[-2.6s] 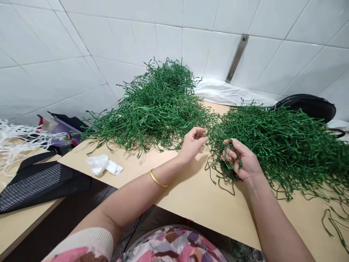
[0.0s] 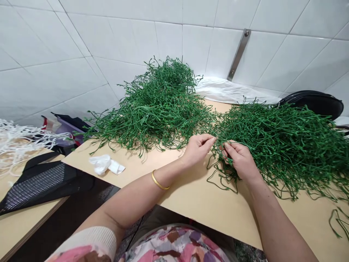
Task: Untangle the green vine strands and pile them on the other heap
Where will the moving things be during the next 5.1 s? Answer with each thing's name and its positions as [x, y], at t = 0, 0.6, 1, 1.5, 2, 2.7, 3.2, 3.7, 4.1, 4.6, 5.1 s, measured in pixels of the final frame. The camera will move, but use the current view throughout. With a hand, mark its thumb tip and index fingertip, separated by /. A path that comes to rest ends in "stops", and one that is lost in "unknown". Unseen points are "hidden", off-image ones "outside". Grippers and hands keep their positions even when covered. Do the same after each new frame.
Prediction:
small bunch of green vine strands: [220, 151] [214, 157] [210, 155] [213, 156] [209, 154] [211, 156] [212, 155] [212, 154] [210, 154] stops
left hand: [217, 139]/[216, 147] [218, 142]/[213, 147] [218, 141]/[210, 147] [219, 142]/[210, 149] [216, 138]/[210, 144] [218, 142]/[213, 148] [219, 142]/[211, 148] [213, 137]/[211, 141] [212, 138]/[216, 141] [208, 135]/[210, 138] [212, 138]/[214, 138]
right hand: [224, 143]/[225, 156] [215, 153]/[214, 157] [222, 146]/[217, 147] [221, 148]/[220, 151] [216, 151]/[216, 152] [214, 150]/[215, 152] [216, 151]/[216, 148] [216, 148]/[216, 151] [214, 148]/[212, 154] [215, 149]/[216, 155] [210, 153]/[207, 155]

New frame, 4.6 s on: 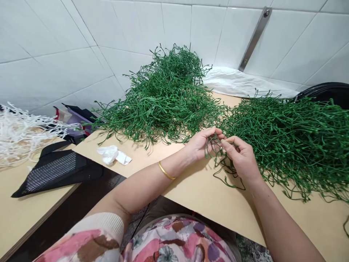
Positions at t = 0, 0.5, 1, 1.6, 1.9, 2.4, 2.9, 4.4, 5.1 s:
left hand: [216, 129]/[219, 132] [220, 132]/[222, 133] [221, 133]/[220, 135] [223, 136]/[224, 136] [223, 136]/[225, 136] [222, 132]/[226, 137] [211, 127]/[214, 134] [213, 130]/[220, 135] [212, 125]/[226, 128]
right hand: [223, 144]/[224, 150] [217, 148]/[214, 150] [227, 139]/[222, 143] [224, 141]/[226, 145] [222, 143]/[221, 141] [220, 144]/[219, 144] [219, 150]/[224, 159] [217, 151]/[221, 156] [220, 145]/[222, 147]

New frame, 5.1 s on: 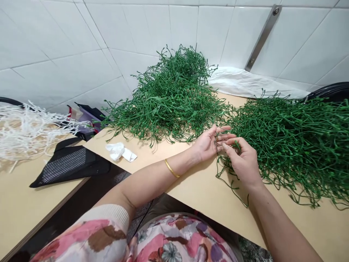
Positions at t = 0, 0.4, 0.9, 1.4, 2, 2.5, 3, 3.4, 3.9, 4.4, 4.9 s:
small bunch of green vine strands: [225, 149] [223, 148] [222, 148] [219, 148] [217, 147] [216, 140] [214, 139] [216, 139] [213, 141] [222, 147] [226, 146]
left hand: [216, 125]/[230, 128] [220, 127]/[233, 131] [216, 127]/[228, 131] [213, 122]/[224, 126] [218, 126]/[226, 131] [225, 127]/[227, 133] [226, 130]/[228, 135] [226, 129]/[227, 135] [221, 126]/[219, 132] [229, 135]/[226, 143] [232, 147]/[228, 149]
right hand: [224, 145]/[226, 147] [219, 148]/[220, 148] [222, 146]/[219, 145] [225, 148]/[226, 151] [265, 148]/[280, 134] [222, 165]/[217, 157] [224, 164]/[219, 156] [226, 165]/[222, 155] [227, 163]/[225, 153] [227, 166]/[227, 153] [230, 138]/[228, 135]

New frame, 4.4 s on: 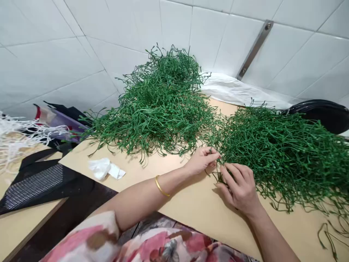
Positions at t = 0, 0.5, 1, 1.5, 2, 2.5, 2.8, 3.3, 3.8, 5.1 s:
small bunch of green vine strands: [215, 164] [218, 163] [224, 166] [215, 158] [206, 162] [201, 162] [199, 149] [208, 154] [207, 161] [212, 155]
left hand: [222, 154]/[218, 159] [224, 164]/[220, 165] [226, 170]/[226, 172] [212, 138]/[214, 141] [217, 148]/[212, 150] [213, 144]/[207, 145] [203, 132]/[203, 132] [213, 143]/[211, 142] [217, 148]/[212, 148] [216, 147]/[217, 150]
right hand: [218, 182]/[219, 169] [223, 156]/[220, 153] [228, 150]/[226, 154] [229, 150]/[226, 155] [218, 158]/[215, 162] [212, 173]/[205, 164] [193, 188]/[187, 180] [221, 155]/[216, 148] [222, 156]/[222, 160] [226, 154]/[225, 160]

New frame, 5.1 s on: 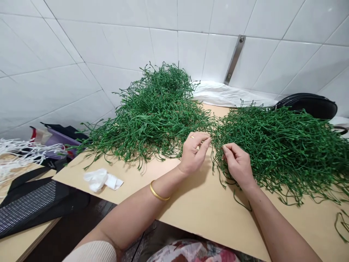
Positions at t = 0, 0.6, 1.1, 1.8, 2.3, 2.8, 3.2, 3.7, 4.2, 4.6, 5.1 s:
small bunch of green vine strands: [210, 150] [208, 152] [207, 158] [204, 157] [205, 157] [206, 153] [208, 154] [206, 157] [201, 154] [200, 157] [204, 163]
left hand: [212, 141]/[213, 144] [214, 143]/[210, 146] [216, 148]/[213, 151] [212, 147]/[209, 146] [210, 145]/[209, 145] [212, 144]/[211, 143] [216, 142]/[213, 149] [209, 146]/[205, 145] [204, 149]/[207, 144] [210, 143]/[209, 146] [217, 151]/[214, 155]
right hand: [224, 149]/[224, 155] [228, 147]/[223, 148] [229, 146]/[228, 151] [233, 154]/[230, 146] [227, 151]/[225, 144] [231, 147]/[230, 152] [228, 152]/[226, 152] [217, 165]/[215, 154] [236, 148]/[230, 148] [243, 144]/[236, 143] [234, 144]/[225, 147]

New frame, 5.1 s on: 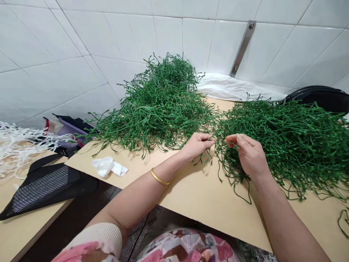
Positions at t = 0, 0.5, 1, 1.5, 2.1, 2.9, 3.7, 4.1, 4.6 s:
small bunch of green vine strands: [205, 154] [210, 155] [212, 156] [210, 155] [209, 150] [209, 149] [210, 147] [213, 152] [209, 147]
left hand: [218, 144]/[215, 147] [217, 144]/[213, 149] [221, 145]/[216, 151] [222, 145]/[218, 148] [216, 136]/[215, 137] [212, 135]/[218, 133] [213, 133]/[220, 130] [219, 138]/[225, 136] [214, 137]/[214, 141]
right hand: [237, 137]/[227, 139] [220, 149]/[213, 145] [220, 146]/[223, 154] [224, 139]/[224, 150] [224, 139]/[222, 142] [216, 144]/[215, 142] [223, 140]/[219, 139] [219, 144]/[217, 147] [228, 141]/[228, 146]

